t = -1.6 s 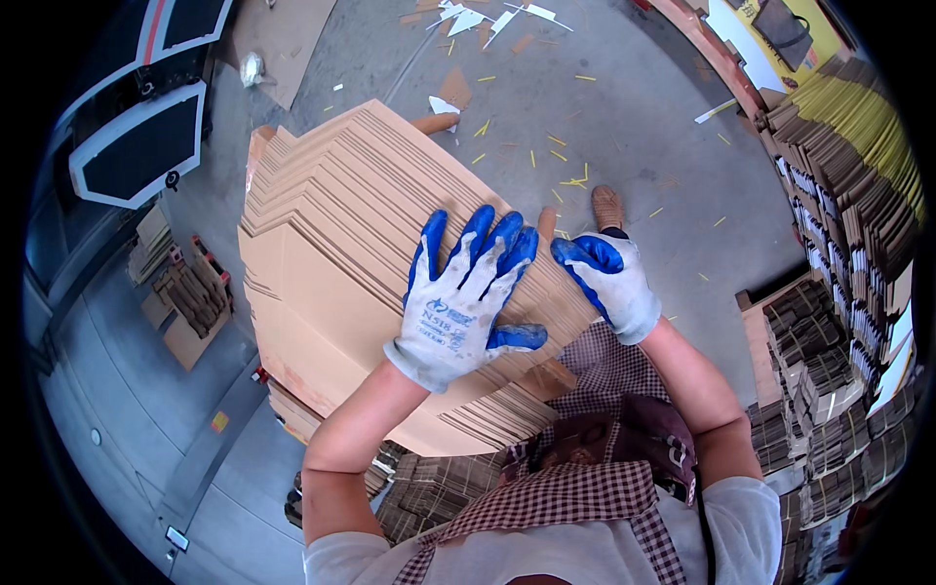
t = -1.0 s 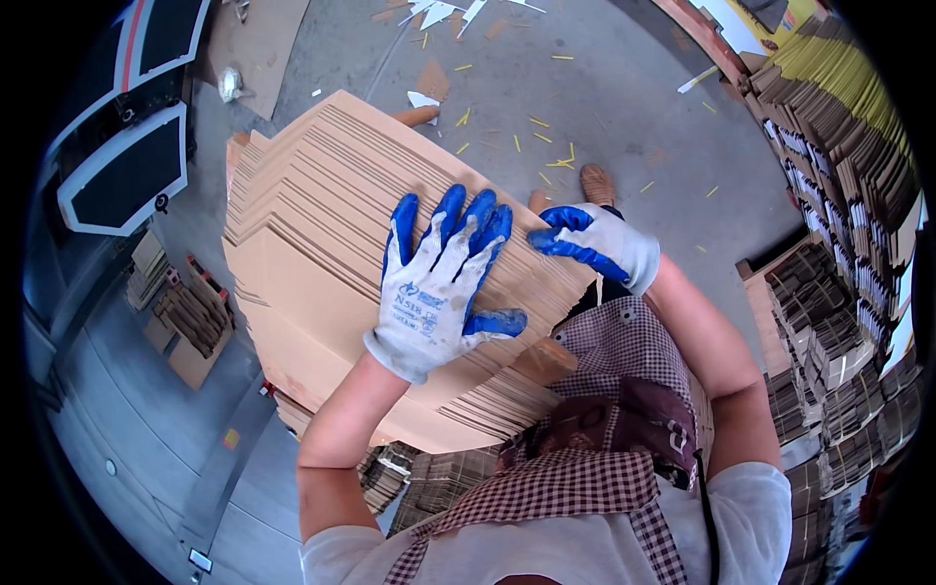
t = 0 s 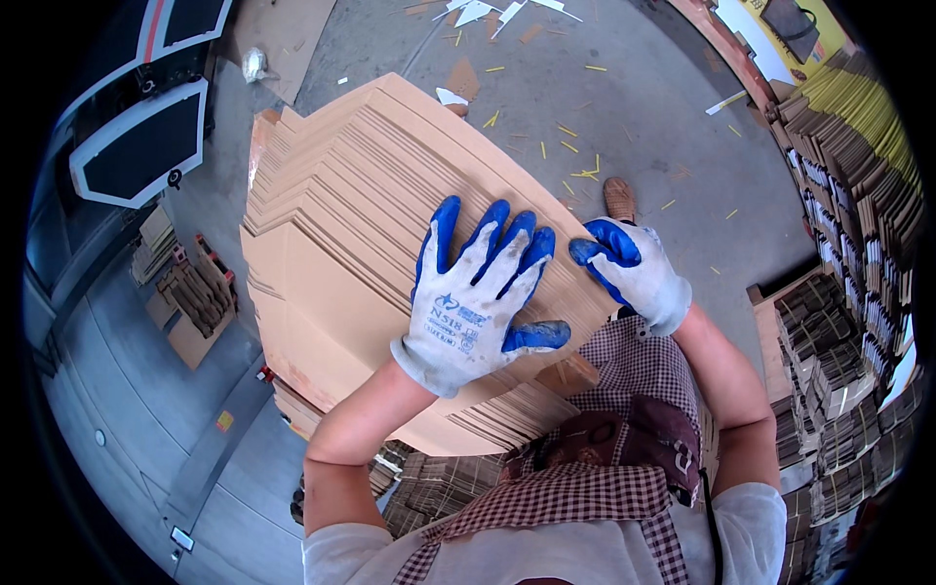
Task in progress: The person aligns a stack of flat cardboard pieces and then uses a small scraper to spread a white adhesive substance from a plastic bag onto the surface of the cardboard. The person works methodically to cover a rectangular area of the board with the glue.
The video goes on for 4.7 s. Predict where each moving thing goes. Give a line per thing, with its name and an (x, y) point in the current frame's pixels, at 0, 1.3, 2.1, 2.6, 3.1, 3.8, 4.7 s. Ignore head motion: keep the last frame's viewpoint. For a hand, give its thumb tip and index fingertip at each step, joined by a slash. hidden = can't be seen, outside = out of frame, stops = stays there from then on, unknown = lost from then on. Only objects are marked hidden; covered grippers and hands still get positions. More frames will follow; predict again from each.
left hand: (562, 335)/(547, 239) (559, 343)/(552, 248) (552, 309)/(534, 282) (545, 299)/(536, 274) (529, 291)/(522, 261) (524, 294)/(520, 281) (462, 328)/(452, 281)
right hand: (580, 252)/(578, 241) (570, 264)/(568, 231) (566, 265)/(575, 228) (565, 264)/(575, 227) (565, 267)/(574, 228) (568, 267)/(581, 223) (568, 270)/(582, 202)

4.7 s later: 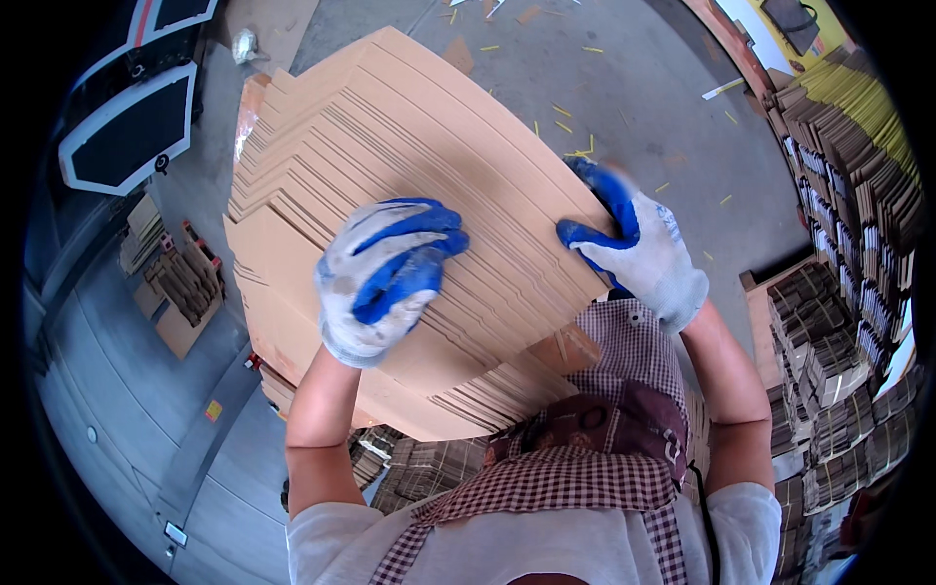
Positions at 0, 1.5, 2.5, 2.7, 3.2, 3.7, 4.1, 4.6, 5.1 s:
left hand: (453, 291)/(442, 241) (473, 258)/(491, 214) (505, 277)/(522, 247) (502, 275)/(518, 247) (497, 280)/(520, 245) (478, 274)/(489, 244) (486, 278)/(498, 248) (496, 291)/(520, 256) (491, 287)/(508, 264)
right hand: (565, 234)/(579, 166) (547, 255)/(585, 155) (550, 247)/(592, 150) (550, 247)/(592, 149) (551, 246)/(593, 149) (545, 254)/(581, 150) stops

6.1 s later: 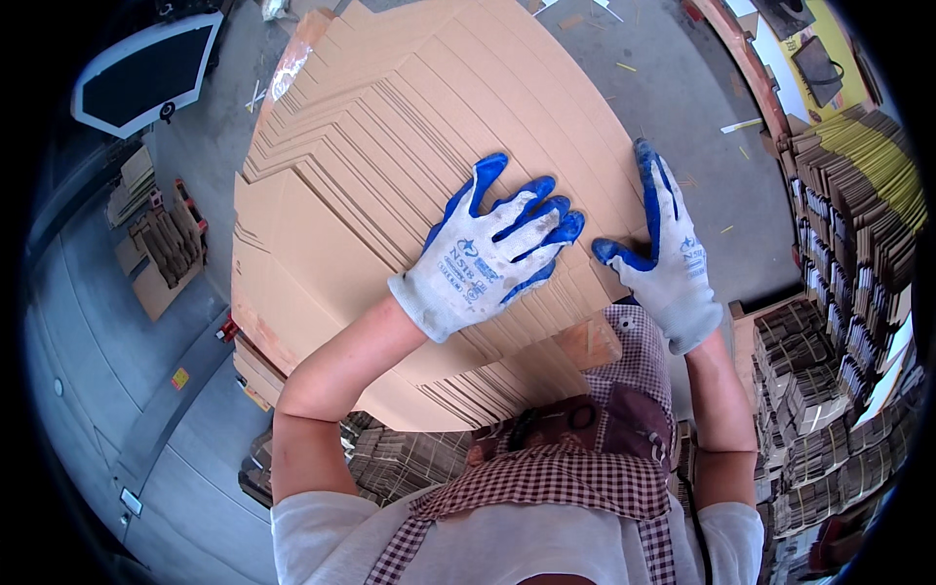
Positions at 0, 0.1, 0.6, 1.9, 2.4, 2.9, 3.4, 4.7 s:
stack of flat cardboard pieces: (446, 178) (445, 181) (453, 199) (452, 211) (442, 210) (444, 209) (441, 210) (443, 223)
left hand: (538, 265)/(579, 221) (536, 267)/(577, 224) (510, 291)/(527, 245) (516, 342)/(531, 248) (513, 342)/(535, 257) (512, 351)/(539, 260) (524, 347)/(546, 254) (508, 328)/(524, 270)
right hand: (603, 245)/(645, 150) (605, 245)/(645, 152) (574, 259)/(612, 180) (566, 259)/(606, 178) (568, 258)/(605, 174) (576, 254)/(608, 172) (582, 253)/(610, 173) (548, 269)/(569, 198)

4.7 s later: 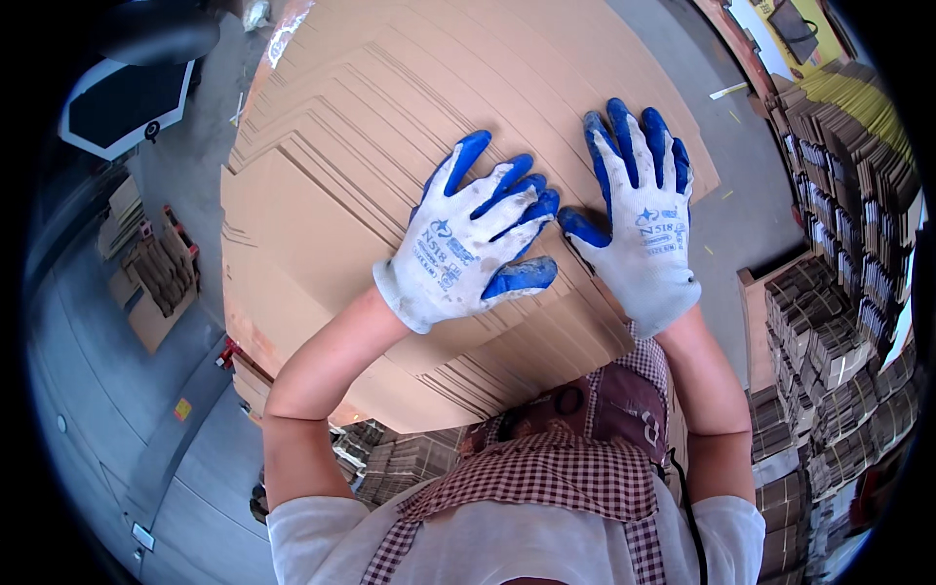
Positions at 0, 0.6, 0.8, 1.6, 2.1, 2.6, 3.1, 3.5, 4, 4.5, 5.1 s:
stack of flat cardboard pieces: (456, 161) (448, 160) (452, 160) (450, 157) (444, 164) (448, 175) (455, 175) (456, 177) (454, 179) stops
left hand: (540, 275)/(552, 204) (557, 288)/(552, 211) (575, 285)/(545, 228) (523, 247)/(527, 236) (525, 255)/(536, 228) (485, 239)/(513, 191) (481, 226)/(509, 187) (481, 231)/(518, 195) (482, 233)/(527, 200) (507, 233)/(535, 203) (513, 263)/(543, 229)
right hand: (574, 208)/(592, 121) (575, 208)/(594, 121) (574, 208)/(592, 120) (571, 221)/(591, 122) (572, 217)/(590, 119) (568, 214)/(591, 115) (564, 214)/(590, 116) (560, 226)/(586, 128) stops

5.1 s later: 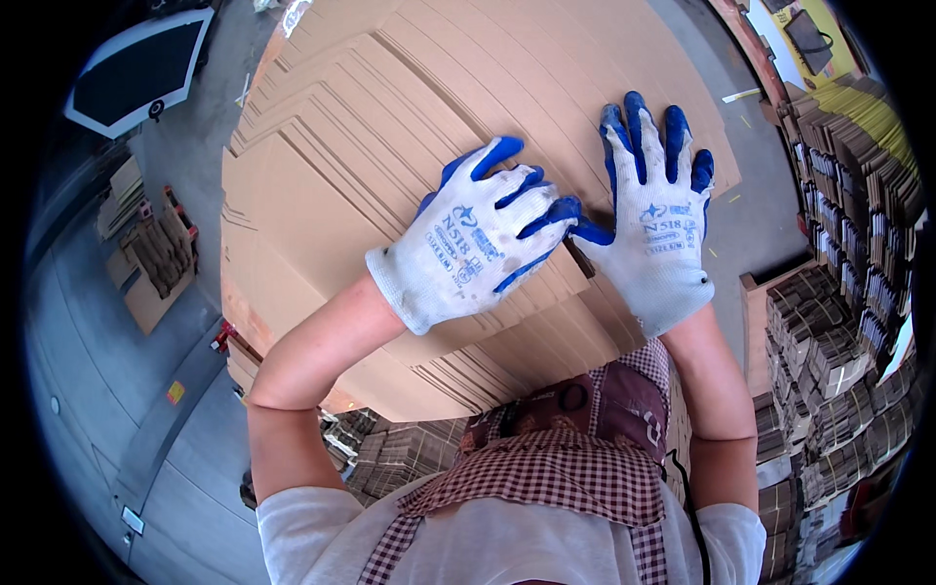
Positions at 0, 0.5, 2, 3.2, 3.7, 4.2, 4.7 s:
stack of flat cardboard pieces: (468, 158) (463, 156) (454, 149) (464, 172) (453, 169) (445, 163) (451, 160)
left hand: (531, 248)/(565, 214) (543, 251)/(554, 225) (531, 244)/(546, 234) (494, 283)/(491, 246) (505, 264)/(515, 220) (514, 221)/(530, 188) (505, 226)/(513, 205)

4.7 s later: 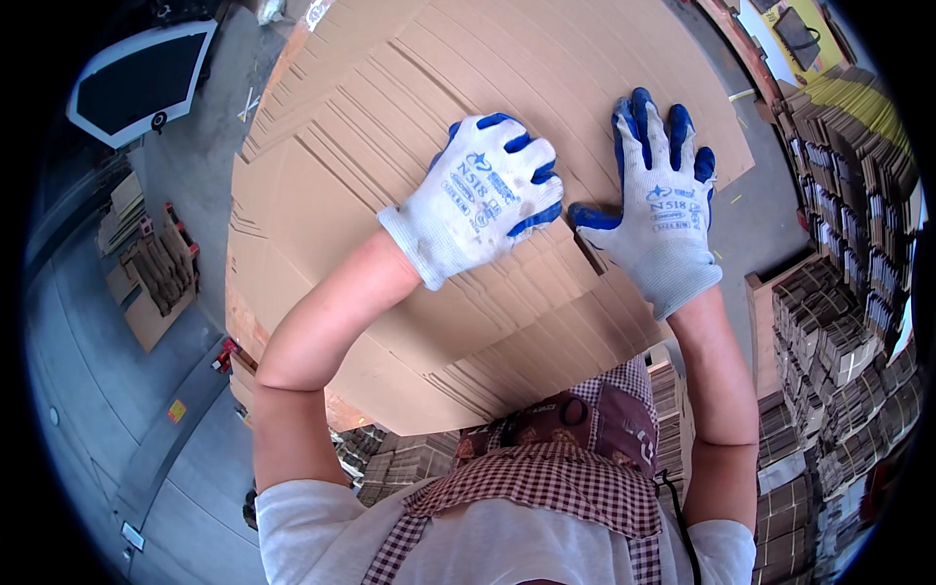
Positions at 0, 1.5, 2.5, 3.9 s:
stack of flat cardboard pieces: (478, 152) (461, 172) (450, 179) (449, 180)
left hand: (534, 217)/(542, 195) (493, 248)/(505, 226) (509, 271)/(519, 247) (516, 291)/(534, 238)
right hand: (585, 203)/(621, 106) (598, 197)/(633, 102) (545, 222)/(584, 132) (552, 218)/(582, 129)

